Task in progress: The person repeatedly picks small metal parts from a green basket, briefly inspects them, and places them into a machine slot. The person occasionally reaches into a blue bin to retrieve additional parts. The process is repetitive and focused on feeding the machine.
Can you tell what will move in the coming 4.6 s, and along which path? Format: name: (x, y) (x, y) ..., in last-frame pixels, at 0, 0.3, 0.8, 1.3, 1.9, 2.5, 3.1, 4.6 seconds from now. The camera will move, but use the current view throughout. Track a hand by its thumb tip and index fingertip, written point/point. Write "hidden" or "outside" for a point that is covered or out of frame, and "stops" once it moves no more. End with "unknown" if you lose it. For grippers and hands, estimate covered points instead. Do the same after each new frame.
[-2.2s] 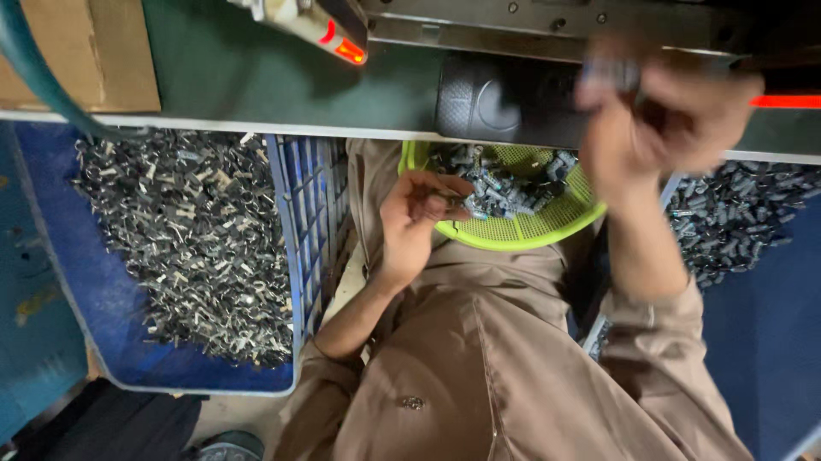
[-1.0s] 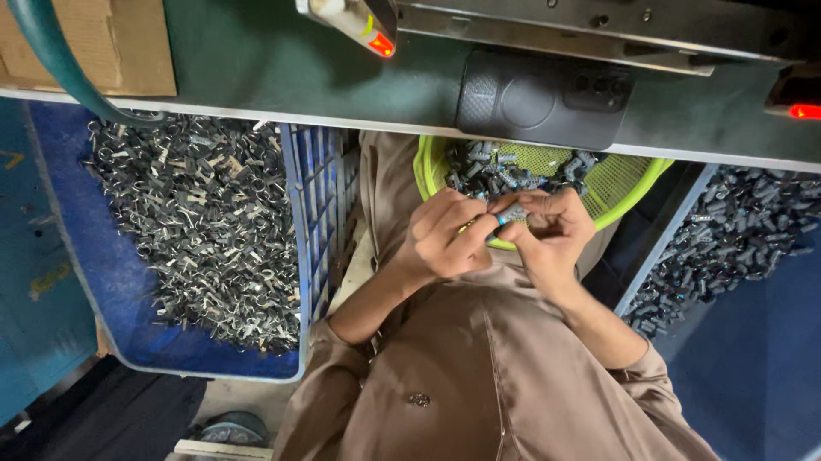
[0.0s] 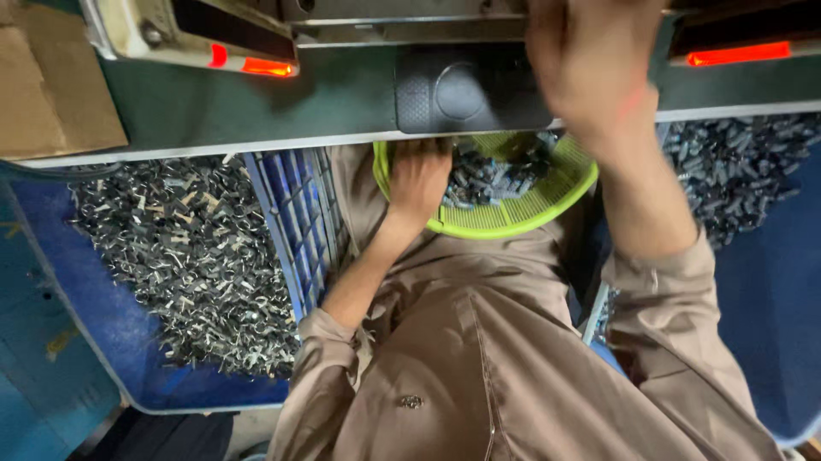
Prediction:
small gray cylindrical part: hidden (469, 194) (482, 187) (565, 73) hidden hidden hidden hidden
left hand: (441, 157)/(444, 137) (454, 197)/(459, 181) (452, 197)/(459, 186) (441, 194)/(440, 187) (459, 198)/(451, 196) (391, 217)/(385, 201) (442, 193)/(434, 183) (446, 206)/(456, 221)

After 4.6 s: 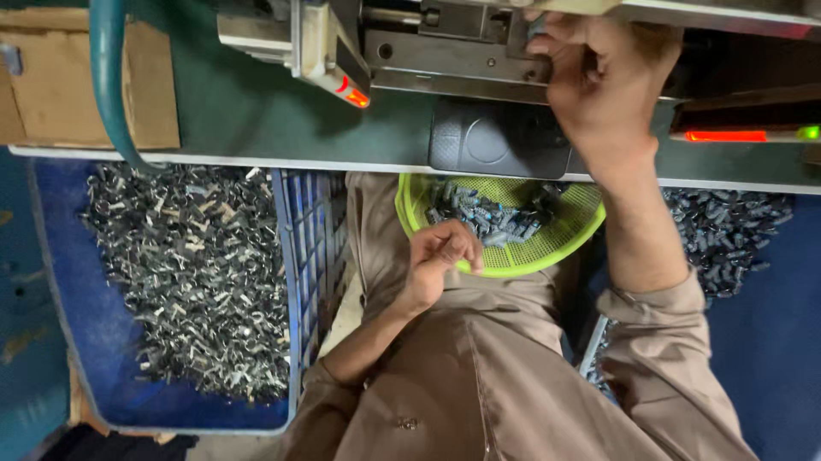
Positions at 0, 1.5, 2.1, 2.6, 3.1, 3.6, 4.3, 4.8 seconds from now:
small gray cylindrical part: hidden hidden hidden hidden (514, 234) (504, 229) (522, 211) (520, 237)
left hand: (461, 242)/(467, 258) (487, 233)/(486, 221) (496, 195)/(507, 173) (517, 199)/(525, 187) (496, 231)/(495, 225) (487, 234)/(493, 229) (438, 243)/(437, 238) (469, 250)/(481, 239)
right hand: (561, 28)/(555, 19) (545, 72)/(531, 65) (580, 224)/(576, 217) (566, 218)/(572, 214) (513, 232)/(528, 222) (499, 232)/(519, 227) (521, 223)/(531, 201) (522, 234)/(526, 226)

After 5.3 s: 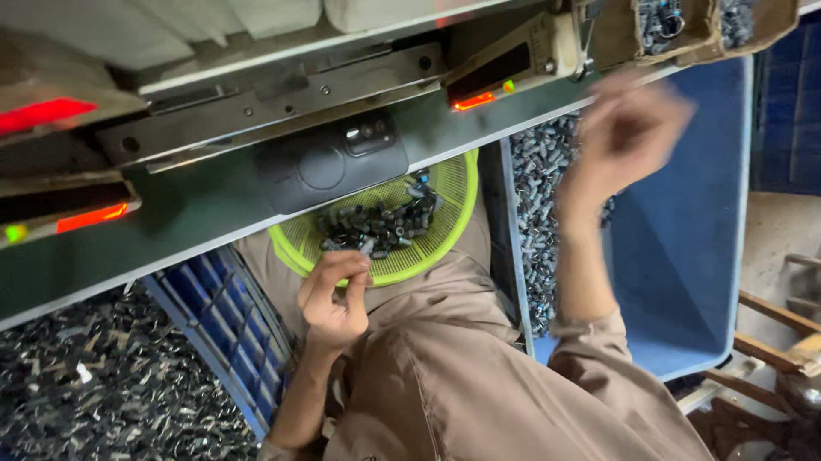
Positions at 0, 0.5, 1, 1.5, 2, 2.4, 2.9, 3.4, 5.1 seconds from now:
small gray cylindrical part: (367, 247) (373, 249) (388, 216) hidden hidden hidden hidden hidden hidden
left hand: (361, 268)/(360, 262) (349, 261)/(346, 258) (317, 294)/(315, 286) (372, 242)/(370, 230) (448, 163)/(429, 152) (375, 211)/(370, 209) (382, 236)/(371, 212) (367, 257)/(357, 253) (358, 270)/(341, 262)
right hand: (588, 101)/(598, 112) (374, 252)/(378, 232) (383, 224)/(399, 206) unknown

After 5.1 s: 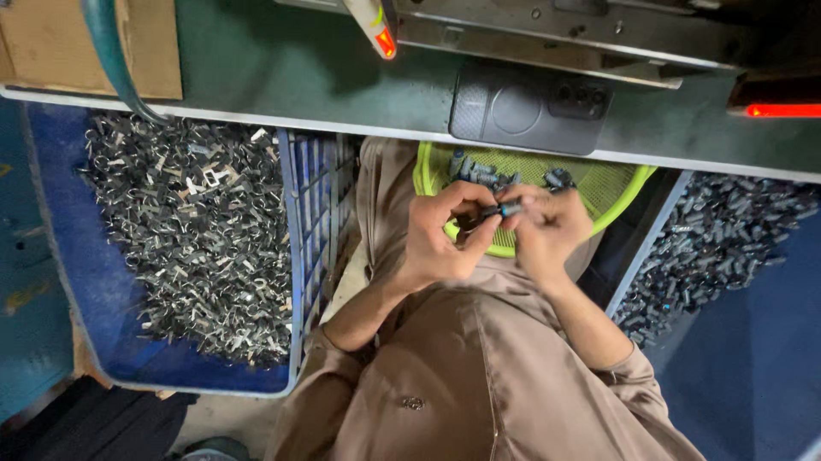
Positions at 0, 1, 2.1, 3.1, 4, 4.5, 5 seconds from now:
left hand: (492, 225)/(483, 211) (548, 206)/(557, 184) (509, 220)/(506, 206) (461, 195)/(459, 184) (492, 220)/(484, 200) (487, 250)/(488, 255) (453, 224)/(453, 244)
right hand: (511, 205)/(535, 198) (606, 55)/(602, 41) (532, 210)/(540, 209) (614, 11)/(613, 23) (541, 183)/(557, 185) (605, 15)/(604, 22) (603, 54)/(593, 46)

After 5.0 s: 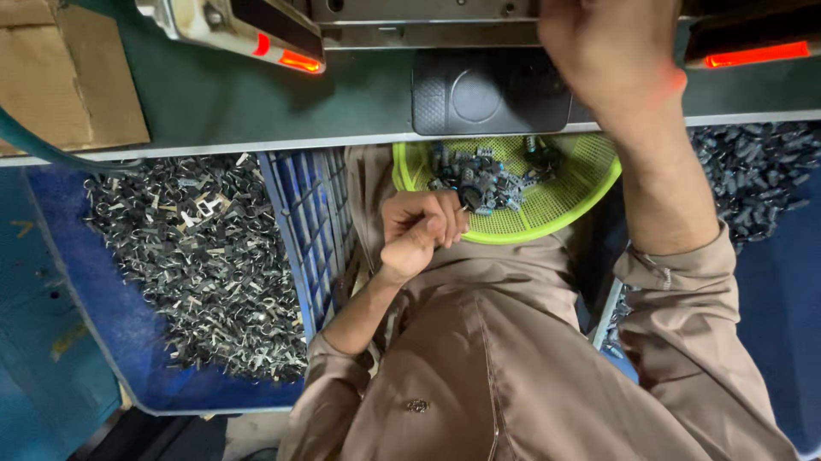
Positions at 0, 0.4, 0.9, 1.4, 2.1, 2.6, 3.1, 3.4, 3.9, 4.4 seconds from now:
small gray cylindrical part: hidden hidden (487, 190) (486, 198) (512, 158) hidden hidden hidden hidden hidden
small gray cylindrical part: hidden hidden hidden hidden hidden hidden (488, 186) (510, 169) hidden hidden
left hand: (432, 221)/(438, 240) (458, 228)/(446, 221) (465, 196)/(469, 186) (471, 205)/(468, 196) (456, 224)/(459, 226) (455, 212)/(443, 187) (459, 202)/(462, 183) (438, 225)/(441, 229) (412, 245)/(424, 265) (380, 217)/(391, 244)
right hand: (560, 20)/(547, 14) (486, 193)/(486, 182) (487, 195)/(504, 183) (489, 199)/(508, 189) (508, 158)/(534, 147) (478, 200)/(477, 190) (483, 191)/(505, 182) (511, 172)/(537, 153) outside unknown

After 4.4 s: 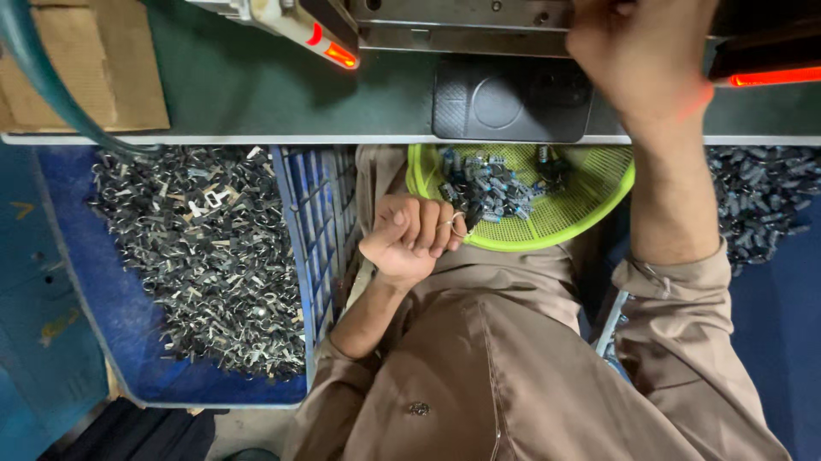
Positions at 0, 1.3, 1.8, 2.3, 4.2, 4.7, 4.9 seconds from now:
green mesh basket: (523, 187) (523, 187) (523, 187) (519, 189) (508, 173) (473, 181) (473, 181)
small gray cylindrical part: hidden (494, 203) (582, 150) hidden hidden hidden hidden
left hand: (395, 218)/(403, 245) (476, 210)/(470, 200) (278, 210)/(266, 197) (444, 247)/(459, 223) unknown

